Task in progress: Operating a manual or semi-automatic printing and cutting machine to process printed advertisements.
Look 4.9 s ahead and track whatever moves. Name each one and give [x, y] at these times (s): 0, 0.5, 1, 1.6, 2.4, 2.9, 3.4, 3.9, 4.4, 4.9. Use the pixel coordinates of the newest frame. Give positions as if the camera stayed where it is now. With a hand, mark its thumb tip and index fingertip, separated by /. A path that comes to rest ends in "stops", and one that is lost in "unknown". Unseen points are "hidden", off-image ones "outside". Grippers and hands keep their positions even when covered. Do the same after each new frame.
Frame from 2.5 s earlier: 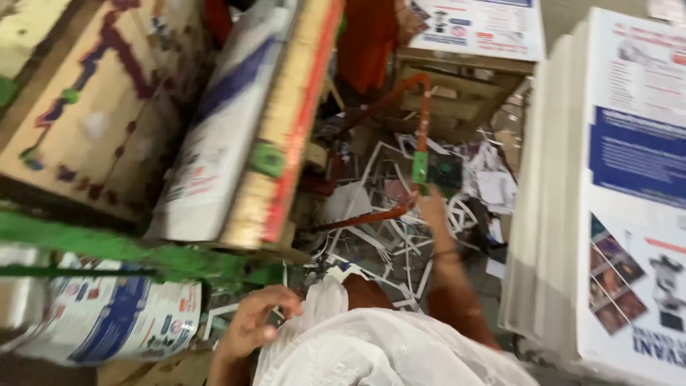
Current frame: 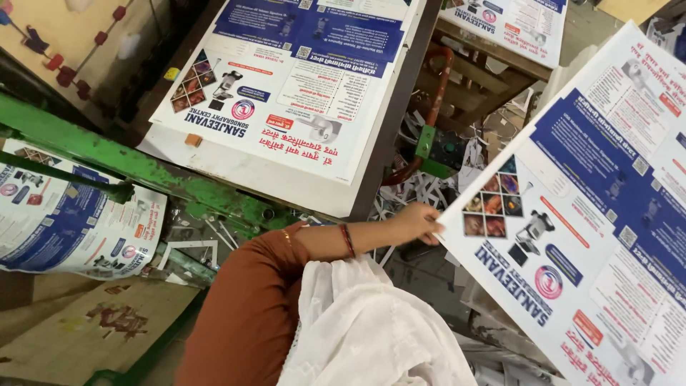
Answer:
blue and white printed advertisement sheet: [606, 204] [608, 204] [505, 132] [348, 82] [334, 80] [332, 72] stops
blue and white printed advertisement sheet: hidden [637, 226] [637, 226] [637, 226] [637, 226] [637, 226] [637, 226] [637, 226] [637, 226] outside
left hand: [442, 231]/[446, 228] [448, 165]/[454, 160] [325, 133]/[339, 114] [214, 143]/[210, 141] [217, 150]/[206, 150] [208, 164]/[192, 146] [304, 270]/[306, 264] [325, 283]/[329, 279] [403, 297]/[410, 290] [495, 323]/[502, 319]

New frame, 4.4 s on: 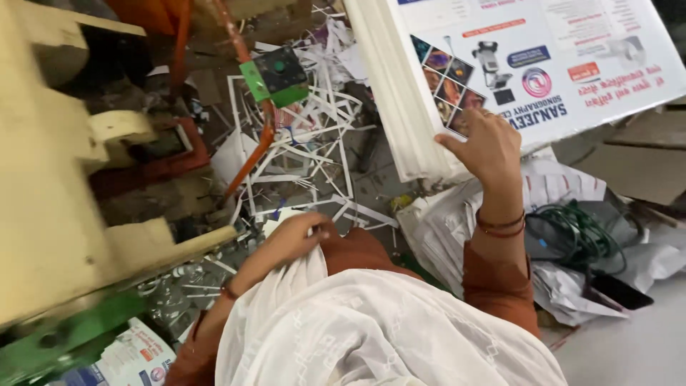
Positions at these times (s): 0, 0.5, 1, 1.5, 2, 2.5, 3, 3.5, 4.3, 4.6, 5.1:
blue and white printed advertisement sheet: [531, 54] [514, 38] [517, 32] [488, 5] [445, 19] [283, 39] [99, 109] [92, 106] [83, 119] stops
left hand: [327, 236]/[331, 225] [404, 193]/[411, 182] [461, 148]/[458, 140] [323, 166]/[326, 154] [288, 139]/[296, 130] [115, 217]/[107, 193] [81, 260]/[76, 257] [97, 274]/[93, 278] [78, 311]/[37, 307] [213, 323]/[210, 318] [263, 305]/[261, 298]
right hand: [436, 139]/[464, 126] [432, 138]/[444, 123] [438, 132]/[451, 126] [590, 133]/[595, 129] [529, 172]/[552, 169] [448, 180]/[461, 174] [309, 167]/[310, 145] [310, 171]/[316, 149] [335, 118]/[348, 98] [312, 113]/[334, 86] [309, 108]/[329, 87]

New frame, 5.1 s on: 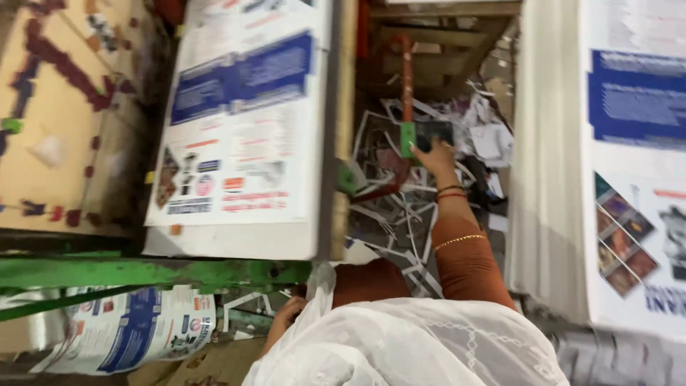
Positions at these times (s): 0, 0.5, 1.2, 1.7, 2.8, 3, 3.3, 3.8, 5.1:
blue and white printed advertisement sheet: [638, 139] [638, 139] outside [661, 205] outside [682, 210] [636, 173] [464, 166] [192, 102]
left hand: [297, 308]/[297, 299] [350, 279]/[353, 274] [492, 296]/[503, 289] [580, 291]/[577, 269] [557, 279]/[542, 257] [573, 263]/[567, 259] [457, 215]/[470, 208] [301, 187]/[311, 180] [164, 213]/[164, 214]
right hand: [409, 148]/[434, 136] [540, 236]/[568, 226] [550, 261]/[572, 248] [558, 258]/[574, 249] [557, 251]/[566, 246] [574, 244]/[570, 243] outside [530, 313]/[569, 324] [361, 212]/[377, 190]

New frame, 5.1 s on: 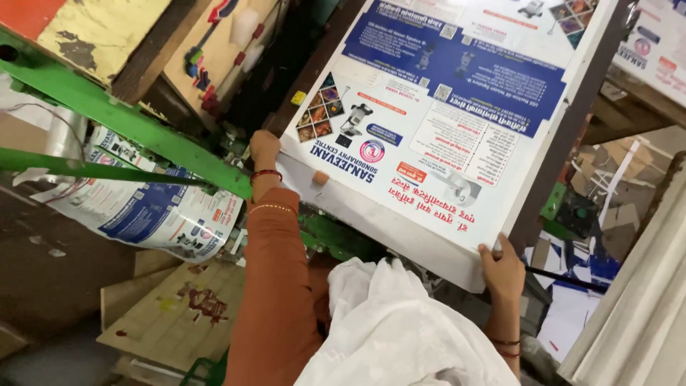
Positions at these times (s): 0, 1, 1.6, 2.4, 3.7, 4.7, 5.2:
blue and white printed advertisement sheet: [450, 86] [433, 121] stops
left hand: [271, 140]/[269, 141] [284, 197]/[282, 183] [372, 283]/[376, 271] [415, 296]/[419, 286] [544, 365]/[559, 357] outside/[657, 363] [519, 246]/[521, 237]
right hand: [481, 248]/[502, 235] [534, 207]/[565, 202] [511, 200]/[535, 200] [467, 248]/[474, 240] [631, 347]/[663, 356] [678, 348]/[678, 345] outside

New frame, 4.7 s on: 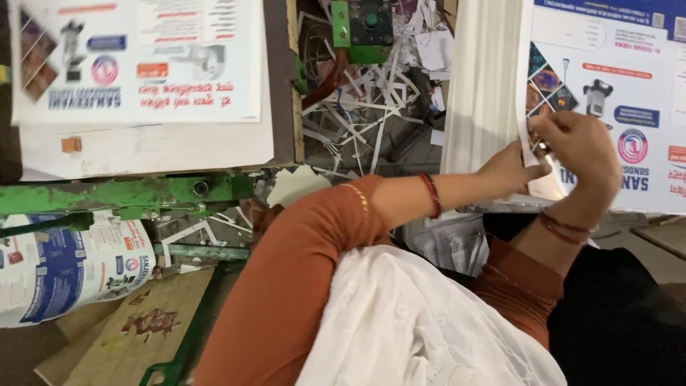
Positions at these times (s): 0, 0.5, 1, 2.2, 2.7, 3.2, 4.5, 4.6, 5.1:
blue and white printed advertisement sheet: [611, 91] [538, 70] [500, 29] outside outside outside stops
left hand: [550, 174]/[540, 156] [384, 113]/[384, 103] [353, 92]/[362, 69] [147, 133]/[134, 135] [140, 154]/[136, 153] [109, 155]/[90, 150] [294, 256]/[296, 247] stops
right hand: [541, 131]/[545, 129] [605, 251]/[620, 246] unknown

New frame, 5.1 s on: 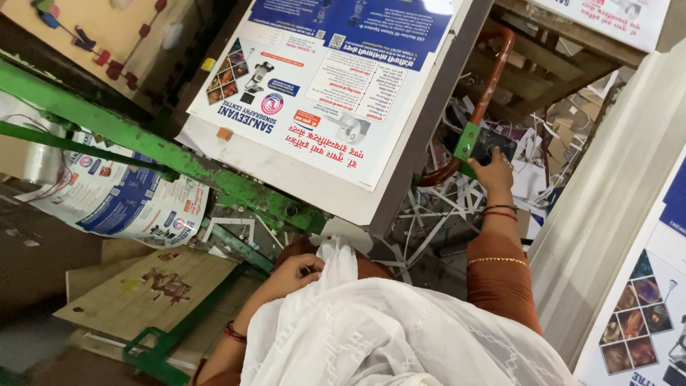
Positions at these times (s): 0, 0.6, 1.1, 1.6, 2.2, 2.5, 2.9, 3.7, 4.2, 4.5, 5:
blue and white printed advertisement sheet: [641, 295] [641, 295] [641, 295] [641, 295] [641, 295] [641, 295] [641, 295] [641, 295] outside outside outside
left hand: [319, 277]/[324, 271] [320, 276]/[323, 270] [319, 275]/[322, 269] [321, 257]/[323, 254] [346, 254]/[349, 248] [372, 246]/[374, 233] [368, 255]/[373, 246] [378, 249]/[384, 237] [508, 286]/[519, 282] [555, 305]/[562, 296] [538, 258]/[550, 255]
right hand: [468, 160]/[498, 145] [466, 159]/[496, 143] [464, 156]/[493, 141] [458, 153]/[489, 137] [409, 205]/[415, 196] [467, 232]/[481, 215] [583, 292]/[610, 297] [559, 284]/[583, 287] [595, 273]/[600, 282] [601, 267]/[600, 269] [665, 327]/[643, 306]

